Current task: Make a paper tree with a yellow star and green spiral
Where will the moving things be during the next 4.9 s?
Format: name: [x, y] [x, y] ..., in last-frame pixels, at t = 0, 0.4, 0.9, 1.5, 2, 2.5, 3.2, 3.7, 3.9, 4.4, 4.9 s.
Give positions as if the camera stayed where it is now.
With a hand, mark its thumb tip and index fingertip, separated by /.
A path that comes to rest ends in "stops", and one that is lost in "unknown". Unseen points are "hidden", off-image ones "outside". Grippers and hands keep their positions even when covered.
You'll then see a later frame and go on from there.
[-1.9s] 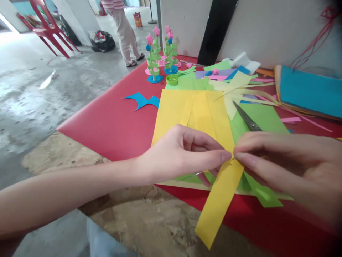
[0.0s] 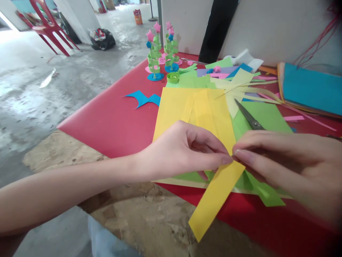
long yellow paper strip: [215, 198] [199, 201] [199, 192] [200, 170] [200, 197] [206, 196] [213, 206] [197, 207] [199, 196] [210, 210] [233, 214]
thin metal rod: [230, 158] [230, 162] [225, 164] [223, 150] [218, 164] [225, 167] [221, 165] [209, 173] [211, 171] [209, 180] [220, 176]
left hand: [232, 162]/[233, 165] [221, 168]/[222, 171] [220, 167]/[220, 171] [225, 156]/[224, 153] [227, 146]/[230, 156] [234, 165]/[229, 166] [226, 161]/[232, 164] [223, 161]/[233, 166] [224, 162]/[231, 165] [227, 168]/[230, 169] [227, 169]/[232, 166]
right hand: [234, 153]/[236, 162] [227, 162]/[227, 163] [226, 165]/[221, 171] [230, 152]/[225, 162] [235, 160]/[233, 170] [231, 167]/[234, 179] [229, 161]/[230, 167] [232, 160]/[233, 162] unknown

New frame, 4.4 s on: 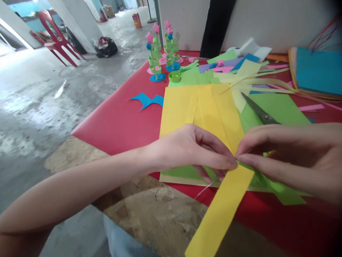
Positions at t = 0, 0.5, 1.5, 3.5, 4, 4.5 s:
long yellow paper strip: [222, 209] [247, 213] [263, 189] [332, 174] [330, 151] [331, 122]
thin metal rod: [218, 178] [230, 174] [229, 126] [243, 156] [249, 154] [253, 152]
left hand: [237, 165]/[240, 166] [237, 166]/[243, 163] [226, 119]/[228, 126] [234, 147]/[236, 153] [238, 144]/[237, 152] [236, 142]/[236, 146]
right hand: [235, 156]/[241, 161] [237, 155]/[233, 153] [234, 175]/[232, 140] unknown

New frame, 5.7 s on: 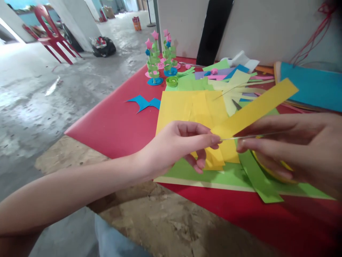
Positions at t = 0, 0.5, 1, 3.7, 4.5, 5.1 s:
long yellow paper strip: [256, 109] [270, 121] [274, 123] [275, 133] [282, 127] [282, 134]
thin metal rod: [238, 138] [234, 149] [237, 150] [236, 144] [239, 149] [239, 153]
left hand: [222, 139]/[220, 147] [228, 148]/[222, 151] [228, 154]/[221, 149] [217, 134]/[220, 138] [218, 144]/[217, 148] [221, 144]/[216, 149]

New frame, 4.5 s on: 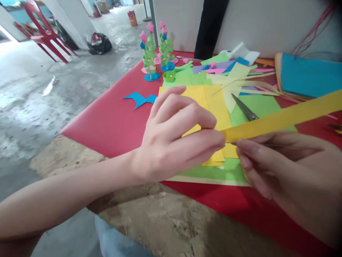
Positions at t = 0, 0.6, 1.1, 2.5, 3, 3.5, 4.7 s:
long yellow paper strip: [284, 118] [284, 126] [284, 121] [283, 126] [290, 162] hidden [310, 144]
thin metal rod: [239, 143] [238, 147] [240, 144] [229, 144] [230, 145] [228, 124] [235, 145]
left hand: [217, 139]/[215, 143] [220, 139]/[214, 144] [226, 147]/[208, 141] [226, 148]/[225, 147] [224, 146]/[229, 150] [220, 122]/[210, 127] [233, 150]/[232, 146]
right hand: [236, 142]/[241, 149] [230, 144]/[239, 149] [233, 149]/[242, 153] [235, 146]/[237, 153] [244, 150]/[241, 153] [235, 148]/[221, 130] [228, 150]/[248, 171]

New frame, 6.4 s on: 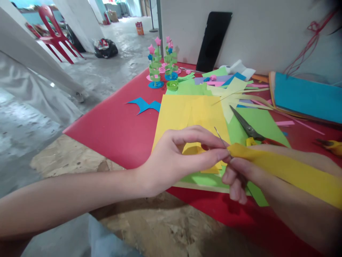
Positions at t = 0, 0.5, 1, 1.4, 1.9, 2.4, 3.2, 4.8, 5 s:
long yellow paper strip: [286, 168] [287, 160] [263, 133] [308, 163] [290, 169] [291, 170] [287, 168] [250, 161] [272, 162]
thin metal rod: [227, 148] [227, 147] [219, 130] [240, 149] [237, 163] [239, 169] [239, 171] [237, 170] [235, 173]
left hand: [229, 154]/[235, 155] [226, 153]/[231, 150] [214, 126]/[217, 125] [234, 151]/[241, 150] [233, 164]/[243, 163] [233, 172]/[262, 172] [233, 176]/[259, 173] [231, 177]/[246, 175] [232, 173]/[243, 170]

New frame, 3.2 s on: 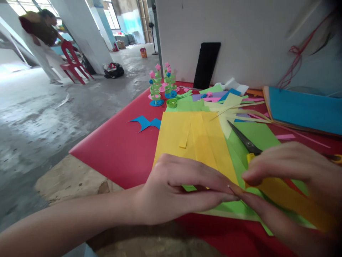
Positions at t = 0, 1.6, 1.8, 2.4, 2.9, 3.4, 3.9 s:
long yellow paper strip: [283, 195] [245, 188] [268, 187] [258, 192] [257, 193] [256, 194] [258, 196]
thin metal rod: [237, 196] [233, 196] [234, 198] [230, 192] stops
left hand: [230, 203]/[254, 202] [228, 205]/[242, 203] [229, 199]/[239, 197] [227, 189]/[234, 186] [227, 190]/[236, 190] [228, 190]/[237, 190] [230, 191]/[230, 186]

